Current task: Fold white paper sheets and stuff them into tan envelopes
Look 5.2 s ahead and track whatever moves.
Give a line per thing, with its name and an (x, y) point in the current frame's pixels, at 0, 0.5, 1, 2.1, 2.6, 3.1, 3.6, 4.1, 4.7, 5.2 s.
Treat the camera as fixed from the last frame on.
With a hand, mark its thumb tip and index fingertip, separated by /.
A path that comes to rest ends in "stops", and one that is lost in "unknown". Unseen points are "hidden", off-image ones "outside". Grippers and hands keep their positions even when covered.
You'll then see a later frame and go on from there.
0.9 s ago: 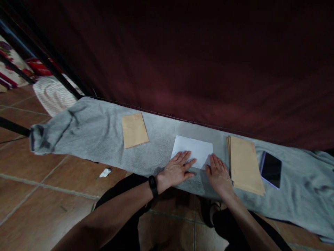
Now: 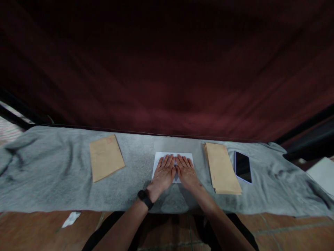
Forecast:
white paper sheet: (174, 167) (174, 167) (174, 167) (174, 167) (174, 167) (174, 167) (173, 157) (177, 161) (170, 168) (170, 169)
left hand: (174, 169)/(175, 160) (170, 164)/(171, 154) (164, 164)/(163, 153) (159, 173)/(158, 161) (158, 168)/(154, 160) (163, 168)/(163, 162) (163, 159)/(166, 155) (165, 166)/(163, 157) (154, 166)/(152, 152) (172, 175)/(173, 162)
right hand: (178, 168)/(176, 159) (177, 164)/(177, 155) (183, 165)/(185, 155) (188, 180)/(188, 168) (184, 180)/(184, 167) (177, 184)/(178, 168) (186, 168)/(182, 156) (190, 163)/(187, 160) (191, 173)/(191, 161) (192, 175)/(190, 164)

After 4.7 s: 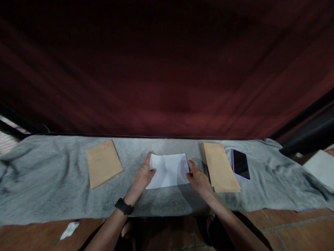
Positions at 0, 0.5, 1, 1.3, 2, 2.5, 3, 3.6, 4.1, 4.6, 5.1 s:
left hand: (152, 169)/(150, 155) (171, 176)/(171, 164) (169, 178)/(172, 166) (167, 177)/(170, 165) (167, 172)/(170, 161) (162, 167)/(162, 157) (167, 169)/(168, 159) (161, 169)/(161, 159) (164, 174)/(166, 162) (161, 177)/(164, 166) (169, 175)/(172, 165)
right hand: (190, 174)/(190, 161) (190, 176)/(188, 164) (174, 175)/(171, 165) (172, 176)/(170, 165) (174, 176)/(171, 165) (179, 171)/(180, 161) (172, 168)/(170, 159) (174, 168)/(176, 158) (173, 178)/(170, 167) (175, 186)/(171, 174) (171, 201)/(167, 185)

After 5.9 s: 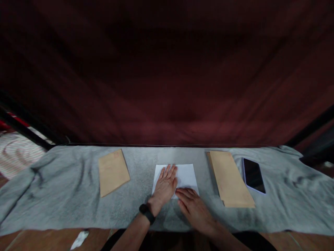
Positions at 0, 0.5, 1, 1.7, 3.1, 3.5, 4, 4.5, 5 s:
left hand: (175, 179)/(177, 169) (175, 191)/(178, 178) (176, 210)/(178, 193) (169, 212)/(167, 199) (181, 190)/(178, 177) (180, 190)/(178, 177) (177, 189)/(177, 176) (169, 177)/(167, 167) (160, 188)/(157, 176)
right hand: (179, 201)/(173, 195) (181, 182)/(179, 172) (179, 185)/(177, 175) (188, 187)/(190, 174) (186, 194)/(181, 183) (185, 188)/(180, 180) (180, 185)/(177, 174) (181, 183)/(181, 171) (177, 194)/(174, 181)

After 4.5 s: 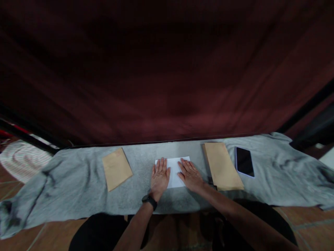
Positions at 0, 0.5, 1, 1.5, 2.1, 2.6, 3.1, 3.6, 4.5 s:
white paper sheet: (173, 172) (173, 172) (173, 172) (174, 172) (168, 164) (169, 169) (173, 172) (173, 175) (174, 175)
left hand: (168, 170)/(166, 160) (161, 179)/(158, 170) (158, 181)/(156, 172) (181, 186)/(175, 173) (161, 166)/(163, 161) (169, 174)/(167, 171) (160, 179)/(154, 174) (157, 185)/(154, 174) (167, 175)/(164, 165)
right hand: (179, 174)/(179, 163) (176, 183)/(173, 172) (187, 171)/(186, 161) (189, 168)/(188, 166) (192, 155)/(187, 156) (186, 159)/(181, 166) (188, 167)/(185, 160) (180, 178)/(176, 168) (181, 177)/(183, 165)

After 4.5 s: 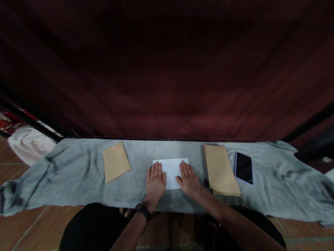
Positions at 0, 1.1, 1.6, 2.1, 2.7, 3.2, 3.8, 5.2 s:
white paper sheet: (171, 174) (171, 174) (171, 174) (171, 174) (171, 174) (171, 174) (178, 158) (166, 175)
left hand: (164, 174)/(161, 163) (171, 185)/(173, 173) (171, 198)/(175, 185) (170, 202)/(174, 187) (160, 183)/(158, 172) (157, 175)/(153, 169) (172, 166)/(166, 152) (151, 171)/(147, 161)
right hand: (178, 177)/(180, 165) (178, 178)/(180, 166) (171, 187)/(167, 177) (177, 176)/(175, 166) (171, 194)/(168, 180) (169, 195)/(168, 180) (185, 163)/(181, 161) (185, 174)/(182, 169)

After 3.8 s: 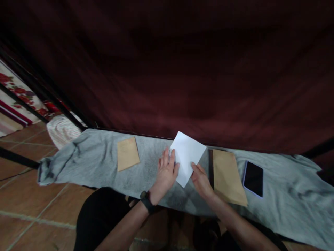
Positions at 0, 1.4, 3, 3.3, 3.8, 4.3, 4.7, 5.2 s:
white paper sheet: (185, 157) (173, 172) (178, 175) stops
left hand: (179, 164)/(175, 150) (158, 166)/(155, 157) (164, 191)/(166, 178) (166, 180)/(166, 175) (165, 179)/(166, 171) (179, 188)/(177, 174) (171, 187)/(170, 174) (169, 188)/(178, 179)
right hand: (192, 162)/(188, 160) (191, 174)/(188, 169) unknown

